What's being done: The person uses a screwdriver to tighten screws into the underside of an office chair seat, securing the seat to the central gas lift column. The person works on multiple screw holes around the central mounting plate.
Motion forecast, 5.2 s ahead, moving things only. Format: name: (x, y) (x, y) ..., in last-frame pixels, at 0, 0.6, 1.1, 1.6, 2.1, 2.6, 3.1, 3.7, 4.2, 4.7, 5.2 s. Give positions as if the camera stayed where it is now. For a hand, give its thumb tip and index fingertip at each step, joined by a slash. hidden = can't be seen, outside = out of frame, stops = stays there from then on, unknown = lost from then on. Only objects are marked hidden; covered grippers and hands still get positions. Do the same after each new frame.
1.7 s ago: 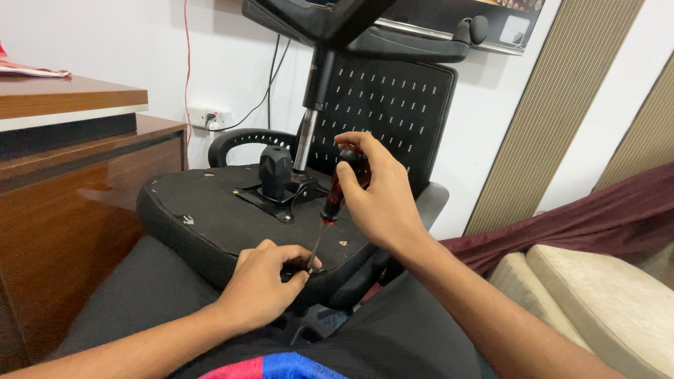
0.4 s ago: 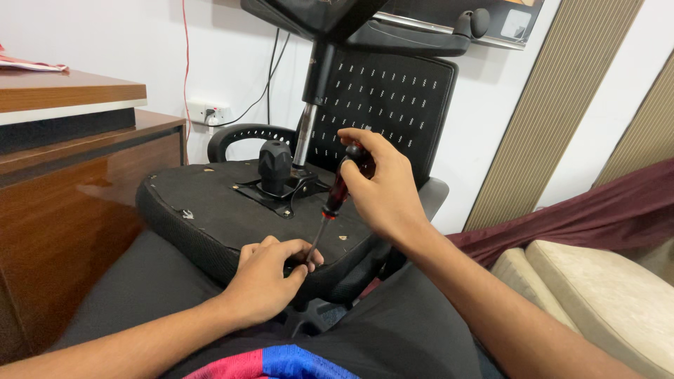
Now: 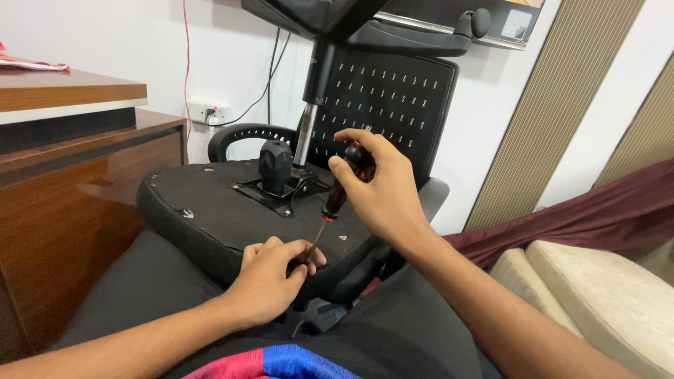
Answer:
left hand: (304, 272)/(322, 263) (305, 270)/(314, 257) (306, 270)/(317, 259) (305, 269)/(318, 258) (303, 269)/(319, 261) (303, 271)/(318, 261) (307, 268)/(308, 254) (306, 267)/(312, 259) (308, 268)/(314, 257) stops
right hand: (333, 160)/(338, 137) (347, 161)/(343, 131) (344, 161)/(342, 140) (344, 158)/(347, 143) (354, 164)/(345, 138) (335, 161)/(339, 142) (350, 164)/(342, 134) (344, 160)/(341, 128) (334, 164)/(337, 135) (341, 162)/(338, 132) (330, 163)/(335, 137)

